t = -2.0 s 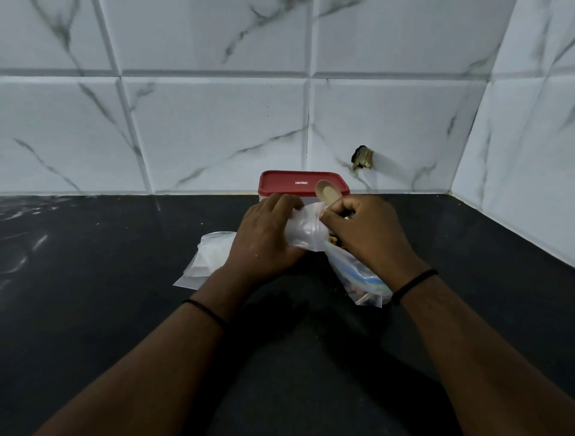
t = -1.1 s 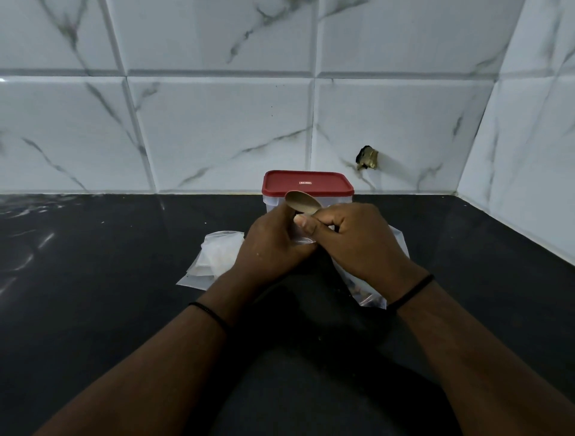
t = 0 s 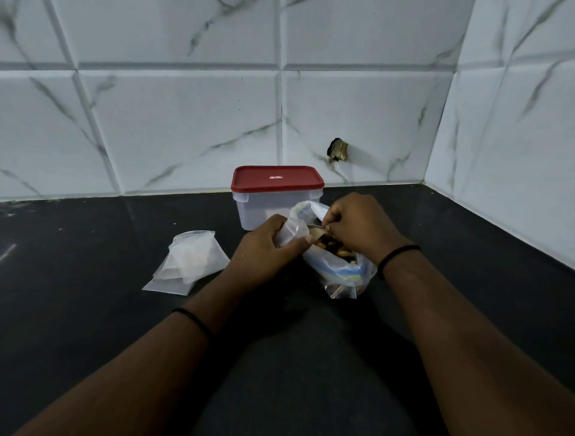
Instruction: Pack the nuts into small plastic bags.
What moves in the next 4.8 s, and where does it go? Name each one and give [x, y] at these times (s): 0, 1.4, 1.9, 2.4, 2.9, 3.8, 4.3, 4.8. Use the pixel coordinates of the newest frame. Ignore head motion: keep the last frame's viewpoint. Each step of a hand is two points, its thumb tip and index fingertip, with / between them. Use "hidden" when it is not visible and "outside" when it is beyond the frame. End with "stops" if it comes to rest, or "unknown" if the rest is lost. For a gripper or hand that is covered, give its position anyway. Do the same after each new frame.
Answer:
small wooden spoon: [323, 228] [294, 219] [343, 208] [335, 220] [336, 219] [341, 204] [322, 223] [333, 224]
small clear zip bag: [291, 232] [271, 228] [283, 235] [289, 239] [277, 229] [278, 230] [284, 239] [281, 237]
left hand: [310, 235]/[298, 223] [292, 232]/[278, 223] [303, 245]/[289, 226] [309, 248]/[300, 226] [295, 238]/[282, 220] [297, 238]/[283, 221] [305, 247]/[292, 229] [301, 245]/[289, 226]
right hand: [335, 223]/[323, 226] [301, 215]/[294, 214] [348, 197]/[341, 195] [340, 214]/[334, 212] [360, 206]/[350, 200] [356, 191]/[339, 190] [333, 218]/[321, 219] [353, 214]/[343, 210]

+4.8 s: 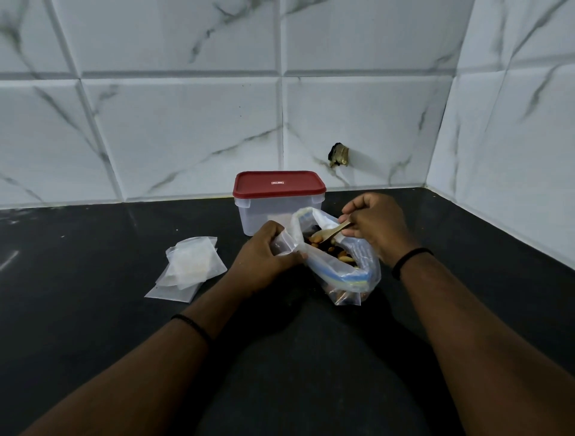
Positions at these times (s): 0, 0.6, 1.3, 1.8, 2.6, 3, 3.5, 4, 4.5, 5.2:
small wooden spoon: [336, 229] [310, 217] [321, 226] [323, 237] [321, 210] [286, 219] [328, 208] [320, 238] [319, 241] [330, 222]
small clear zip bag: [284, 243] [277, 239] [283, 240] [283, 240] [279, 234] stops
left hand: [305, 251]/[292, 232] [297, 244]/[283, 230] [302, 249]/[289, 233] [303, 249]/[290, 232] [296, 240]/[282, 227] [292, 238]/[279, 225] [293, 239]/[279, 224] [293, 241]/[280, 229] [295, 242]/[282, 227] [295, 240]/[280, 224]
right hand: [355, 219]/[345, 215] [334, 203]/[329, 198] [338, 222]/[323, 224] [335, 231]/[329, 227] [348, 191]/[344, 188] [306, 209]/[297, 209] [347, 193]/[343, 191] [345, 229]/[326, 233] [334, 235]/[328, 228] [350, 204]/[349, 200]

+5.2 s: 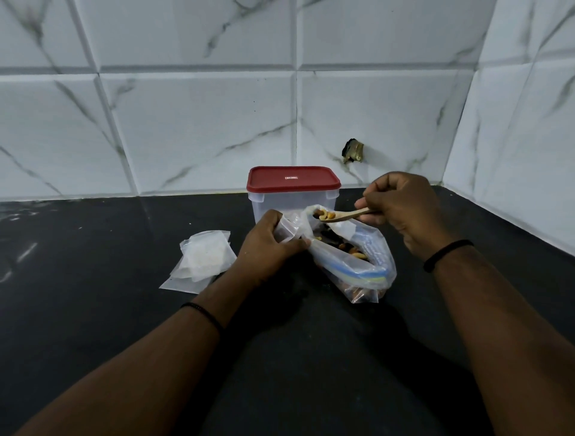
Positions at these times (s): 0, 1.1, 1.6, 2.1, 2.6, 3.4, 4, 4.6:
small wooden spoon: [350, 215] [354, 217] [340, 238] stops
small clear zip bag: [289, 227] [282, 221] [281, 229] [304, 220] [299, 222] [297, 234] [297, 233] [295, 230]
left hand: [309, 235]/[294, 219] [303, 231]/[281, 212] [264, 184]/[278, 220] [284, 203]/[284, 205] [274, 199]/[276, 205] [283, 207]/[288, 210] [286, 211]/[290, 215] [286, 209]/[288, 210]
right hand: [366, 199]/[366, 195] [366, 200]/[358, 202] [347, 197]/[341, 199] [322, 214]/[321, 214] [309, 207]/[317, 209] [309, 209]/[312, 215] [307, 210]/[312, 213] [310, 209]/[315, 211]

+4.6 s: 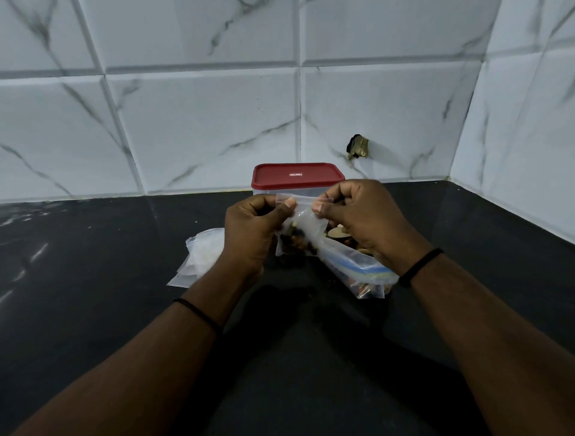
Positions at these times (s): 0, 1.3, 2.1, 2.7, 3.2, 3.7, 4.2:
small clear zip bag: [300, 226] [288, 233] [131, 349] [130, 333] stops
small clear zip bag: hidden hidden [198, 255] [218, 247] [276, 225] [278, 232] [282, 236]
left hand: [290, 206]/[292, 207] [274, 212]/[278, 214] [156, 305]/[146, 313] [165, 270]/[151, 268] [263, 181]/[274, 218] [268, 211]/[250, 224] [279, 222]/[275, 224]
right hand: [315, 205]/[320, 208] [296, 211]/[296, 213] [201, 276]/[209, 293] [239, 243]/[245, 255] [285, 235]/[291, 236] [298, 232]/[292, 229] [293, 207]/[302, 186]

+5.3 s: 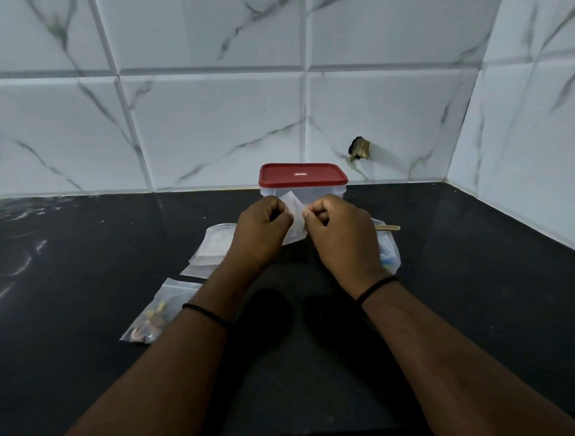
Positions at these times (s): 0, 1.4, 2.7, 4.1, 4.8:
small clear zip bag: [293, 218] [287, 203] [292, 208] [296, 214] [290, 218]
left hand: [285, 215]/[284, 227] [276, 210]/[273, 217] [315, 232]/[285, 187] [307, 247]/[292, 190] [304, 226]/[288, 207]
right hand: [308, 208]/[311, 214] [311, 208]/[298, 208] [299, 206]/[299, 207] [304, 211]/[295, 219] [305, 193]/[286, 228]

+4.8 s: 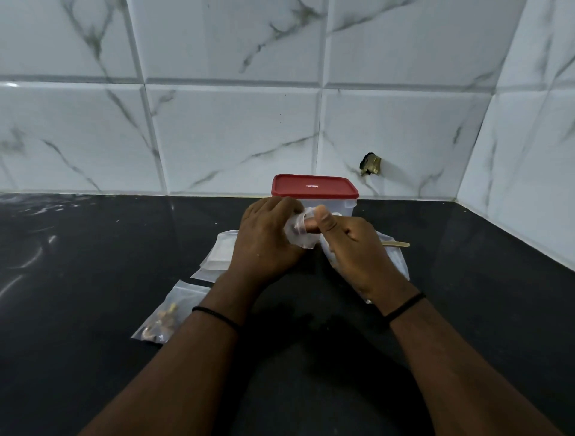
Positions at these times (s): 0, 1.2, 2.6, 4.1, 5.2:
small wooden spoon: [390, 244] [390, 244] [362, 239] [344, 226] [386, 227]
small clear zip bag: [303, 228] [301, 230] [319, 245] [307, 235] [324, 250]
left hand: [315, 237]/[301, 218] [323, 238]/[308, 217] [337, 259]/[328, 233] [331, 245]/[316, 223] [345, 265]/[338, 236]
right hand: [320, 205]/[299, 238] [316, 219]/[317, 220] [369, 236]/[367, 236] [363, 212]/[360, 219] [398, 194]/[404, 213]

